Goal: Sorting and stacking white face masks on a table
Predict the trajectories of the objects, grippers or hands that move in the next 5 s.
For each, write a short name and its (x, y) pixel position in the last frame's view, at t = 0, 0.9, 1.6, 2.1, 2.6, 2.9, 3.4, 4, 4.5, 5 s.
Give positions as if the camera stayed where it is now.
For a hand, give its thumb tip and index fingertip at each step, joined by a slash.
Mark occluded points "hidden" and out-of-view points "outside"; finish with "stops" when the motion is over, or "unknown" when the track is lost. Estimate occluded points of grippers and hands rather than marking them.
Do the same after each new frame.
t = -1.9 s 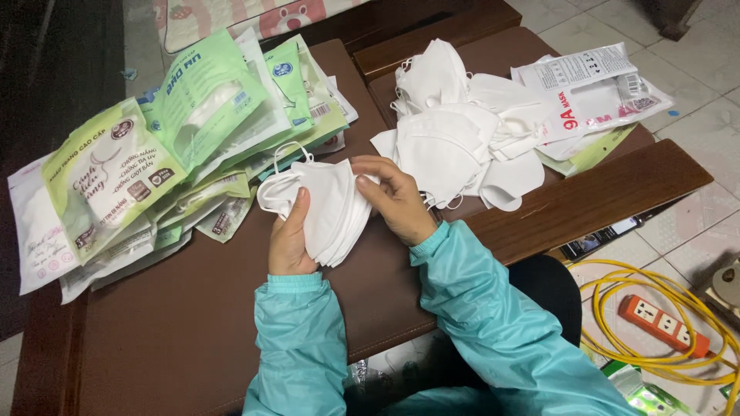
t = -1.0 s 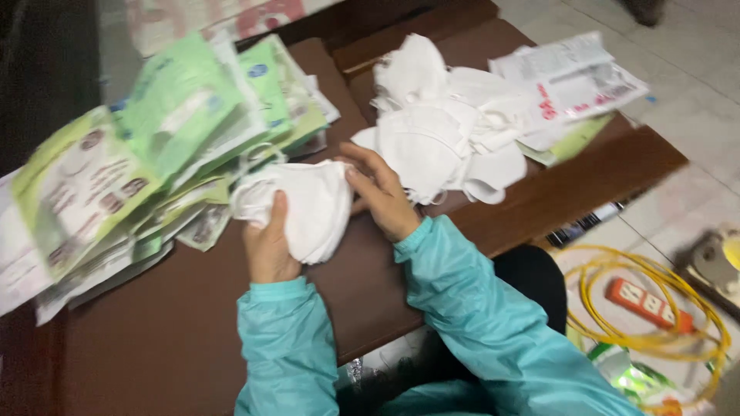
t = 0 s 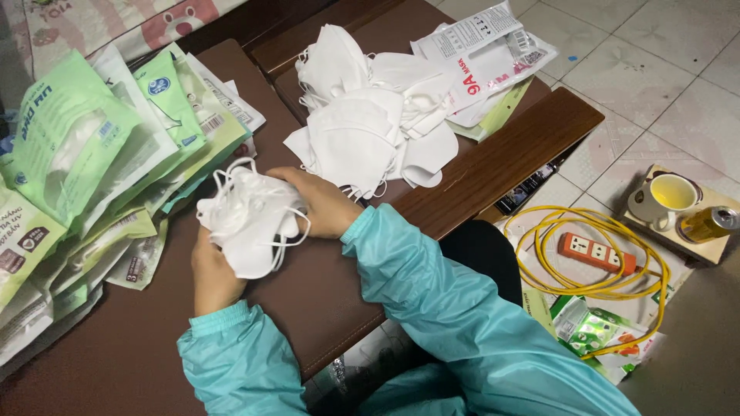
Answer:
bunch of white face masks: (252, 220) (238, 215) (206, 219) outside (248, 291) (331, 214) (295, 295) (294, 279) (284, 294) (228, 292)
9A mask plastic pouch: (486, 58) (474, 58) outside (255, 298) (227, 324) (228, 303) (230, 307) (215, 311) (210, 315) (219, 302)
left hand: (260, 241)/(220, 203) (249, 230)/(227, 211) (216, 237)/(179, 213) outside (259, 340)/(251, 301) (306, 314)/(272, 298) (281, 306)/(275, 305) (250, 312)/(246, 295) (245, 310)/(237, 294) (263, 329)/(255, 310)
right hand: (282, 221)/(262, 172) (494, 68)/(518, 44) outside (235, 246)/(206, 236) (266, 307)/(264, 283) (342, 219)/(341, 202) (310, 293)/(301, 273) (299, 286)/(295, 274) (284, 308)/(277, 292) (250, 329)/(242, 318)

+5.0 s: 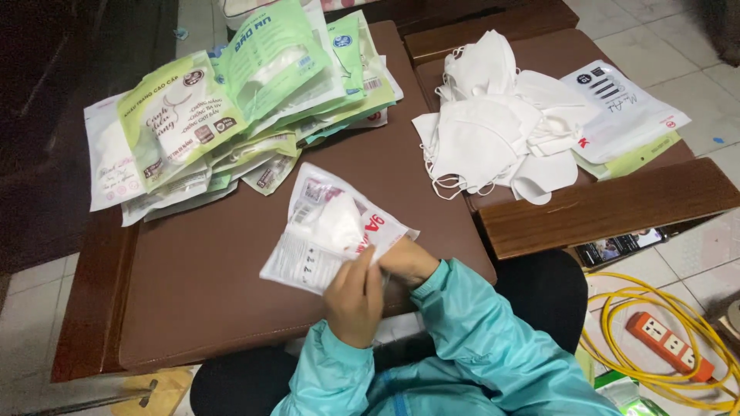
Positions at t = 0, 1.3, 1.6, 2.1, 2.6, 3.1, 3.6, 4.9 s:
bunch of white face masks: (340, 226) (347, 273) (340, 225) (251, 56) (230, 61) (230, 61) hidden hidden
9A mask plastic pouch: (333, 231) (356, 258) (352, 200) (256, 46) (249, 49) stops
left hand: (373, 265)/(373, 246) (301, 246)/(306, 252) (262, 238)/(273, 233) (295, 235)/(290, 229) (327, 206)/(318, 197) (404, 146)/(405, 143) (407, 137)/(407, 133) (376, 126)/(385, 134)
right hand: (346, 264)/(342, 253) (388, 234)/(390, 231) (366, 235)/(375, 209) (267, 32)/outside (374, 151)/(350, 131) (485, 143)/(491, 115) (501, 139)/(497, 132) (453, 135)/(461, 113)

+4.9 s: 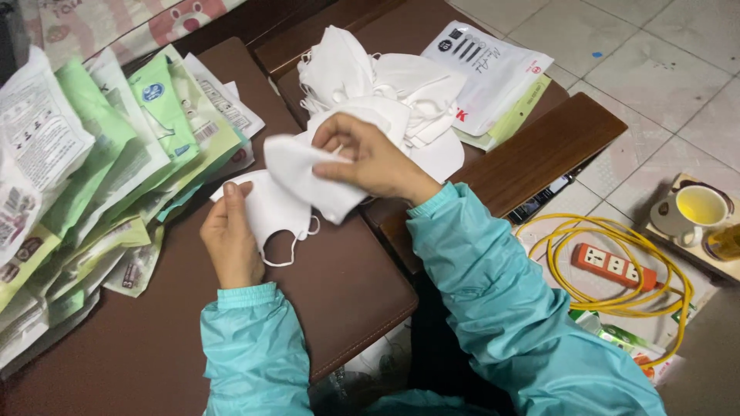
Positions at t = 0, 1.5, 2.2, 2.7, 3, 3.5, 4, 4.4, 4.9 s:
stack of white face masks: (268, 206) (295, 210) (302, 210) (297, 209) (297, 219) (295, 224) (298, 210) (299, 209) (297, 216)
white face mask: (310, 173) (295, 205) hidden hidden hidden hidden hidden hidden hidden
white face mask: hidden (343, 148) (301, 204) (296, 203) hidden hidden hidden hidden hidden
white face mask: hidden hidden (342, 136) (340, 137) (294, 189) (287, 190) (297, 198) (297, 200) hidden
white face mask: hidden hidden hidden hidden (358, 127) (358, 127) (349, 135) (340, 135) (292, 197)
left hand: (231, 188)/(251, 188) (265, 202)/(266, 187) (270, 191)/(271, 188) (267, 202)/(269, 184) (227, 181)/(267, 173) (198, 188)/(261, 170) (268, 188)/(270, 181) (267, 188)/(270, 183) (229, 181)/(269, 179)
right hand: (315, 172)/(316, 144) (357, 148)/(363, 122) (332, 149)/(336, 125) (358, 115)/(359, 104) (314, 156)/(316, 147) (304, 159)/(305, 154) (348, 152)/(350, 125) (358, 126)/(365, 114) (314, 173)/(314, 165)

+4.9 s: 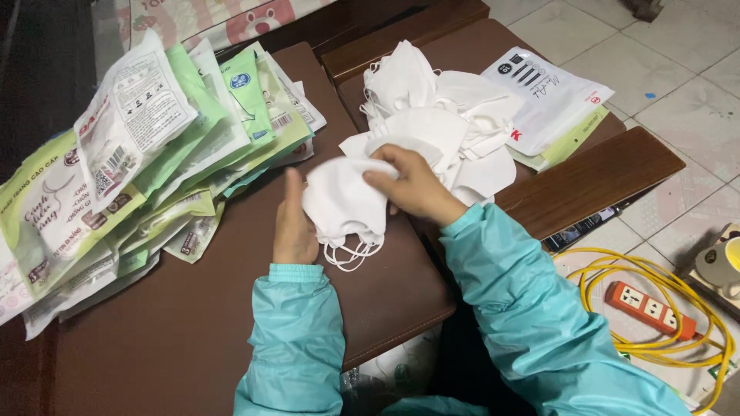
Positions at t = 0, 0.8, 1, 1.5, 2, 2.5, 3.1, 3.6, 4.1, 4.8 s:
white face mask: (419, 135) (408, 125) (358, 169) (342, 195) (341, 198) hidden hidden hidden hidden hidden
white face mask: hidden hidden (419, 132) (419, 132) (414, 139) (348, 194) (348, 196) hidden hidden hidden
white face mask: hidden hidden hidden hidden hidden (420, 134) (414, 135) (347, 190) stops
left hand: (294, 169)/(325, 173) (315, 184)/(313, 183) (318, 186)/(316, 179) (325, 190)/(295, 161) (323, 192)/(326, 183) (326, 183)/(322, 181) (325, 184)/(320, 181) (325, 181)/(321, 181) (323, 186)/(317, 185) (327, 186)/(324, 186)
right hand: (368, 173)/(368, 165) (424, 122)/(430, 111) (388, 149)/(389, 140) (391, 152)/(397, 129) (445, 121)/(449, 114) (370, 159)/(373, 149) (446, 119)/(453, 114) (373, 159)/(378, 146) (433, 140)/(440, 126) (439, 139)/(443, 126)

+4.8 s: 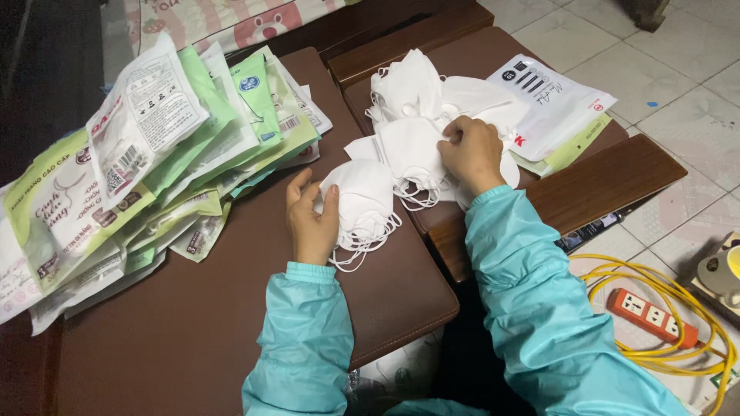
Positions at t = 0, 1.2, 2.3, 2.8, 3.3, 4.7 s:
white face mask: (416, 148) (348, 185) (349, 192) hidden hidden hidden
white face mask: hidden (420, 139) (404, 142) (358, 178) (352, 188) (355, 199)
white face mask: hidden hidden hidden hidden (415, 156) (399, 136)
left hand: (333, 189)/(330, 189) (312, 180)/(287, 158) (317, 173)/(331, 178) (331, 181)/(332, 179) (329, 192)/(311, 175) (331, 188)/(329, 186)
right hand: (444, 145)/(449, 132) (386, 161)/(386, 152) (423, 130)/(431, 120) (377, 164)/(385, 132) (428, 165)/(437, 137) (425, 126)/(431, 116)

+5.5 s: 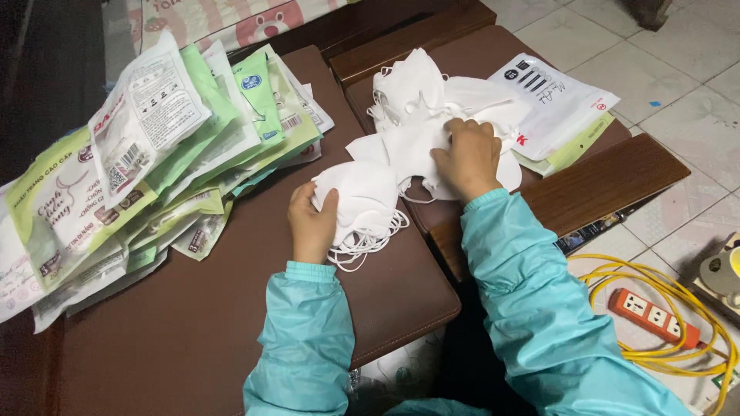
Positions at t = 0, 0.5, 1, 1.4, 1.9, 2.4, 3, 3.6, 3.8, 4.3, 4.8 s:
white face mask: (419, 150) (389, 141) (369, 181) (358, 187) (357, 188) hidden hidden hidden hidden hidden hidden
white face mask: hidden hidden hidden (432, 141) (435, 136) (364, 186) (361, 191) hidden hidden hidden hidden
white face mask: hidden hidden hidden (381, 144) (381, 144) (381, 144) (389, 138) (357, 194) (360, 194) (359, 191) hidden
white face mask: hidden hidden hidden hidden hidden hidden hidden (363, 148) (363, 148) (382, 122) (359, 199)
left hand: (333, 192)/(324, 184) (340, 203)/(338, 189) (332, 183)/(301, 157) (337, 196)/(340, 182) (335, 195)/(338, 183) (319, 175)/(338, 178) (334, 191)/(327, 169) (328, 181)/(330, 180) (328, 188)/(320, 174) (328, 193)/(333, 179) (336, 183)/(335, 184)
right hand: (437, 155)/(447, 129) (416, 129)/(424, 117) (390, 171)/(394, 142) (436, 159)/(420, 129) (453, 131)/(447, 121) (393, 159)/(390, 155) (410, 135)/(409, 115) (386, 166)/(372, 153) (418, 170)/(401, 172) (412, 135)/(410, 125) (380, 181)/(371, 168)

